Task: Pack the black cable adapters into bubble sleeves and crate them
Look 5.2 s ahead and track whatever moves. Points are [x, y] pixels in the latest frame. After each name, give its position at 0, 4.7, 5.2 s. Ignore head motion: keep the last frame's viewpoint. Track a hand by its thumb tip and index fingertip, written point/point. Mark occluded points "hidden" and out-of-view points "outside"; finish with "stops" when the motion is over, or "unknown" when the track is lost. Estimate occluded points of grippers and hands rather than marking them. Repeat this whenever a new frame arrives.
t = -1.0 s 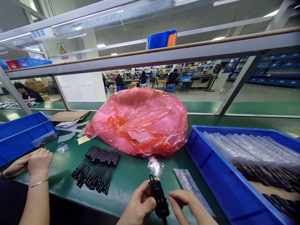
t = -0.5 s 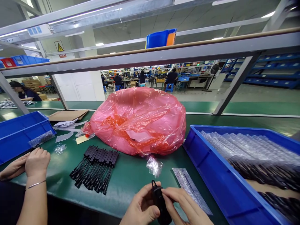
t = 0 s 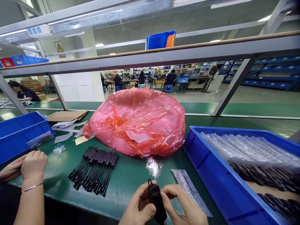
black cable adapter: hidden [154, 190] [161, 199]
left hand: [152, 205]/[153, 182] [150, 192]/[157, 184] [157, 205]/[162, 184]

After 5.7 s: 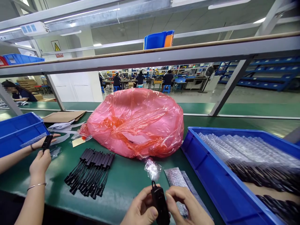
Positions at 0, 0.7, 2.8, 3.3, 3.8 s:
black cable adapter: [160, 204] [143, 186] hidden [164, 202] [184, 194]
clear bubble sleeve: hidden hidden [131, 180] [158, 192] [181, 188]
left hand: [64, 149]/[79, 155] [94, 154]/[101, 144] [137, 191]/[136, 194] [165, 219]/[167, 218] [172, 191]/[173, 189]

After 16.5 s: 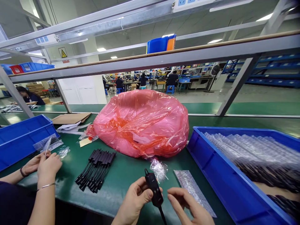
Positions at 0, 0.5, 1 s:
black cable adapter: [154, 189] [162, 201] [161, 200]
left hand: [154, 191]/[157, 181] [158, 204]/[161, 180] [156, 202]/[159, 179]

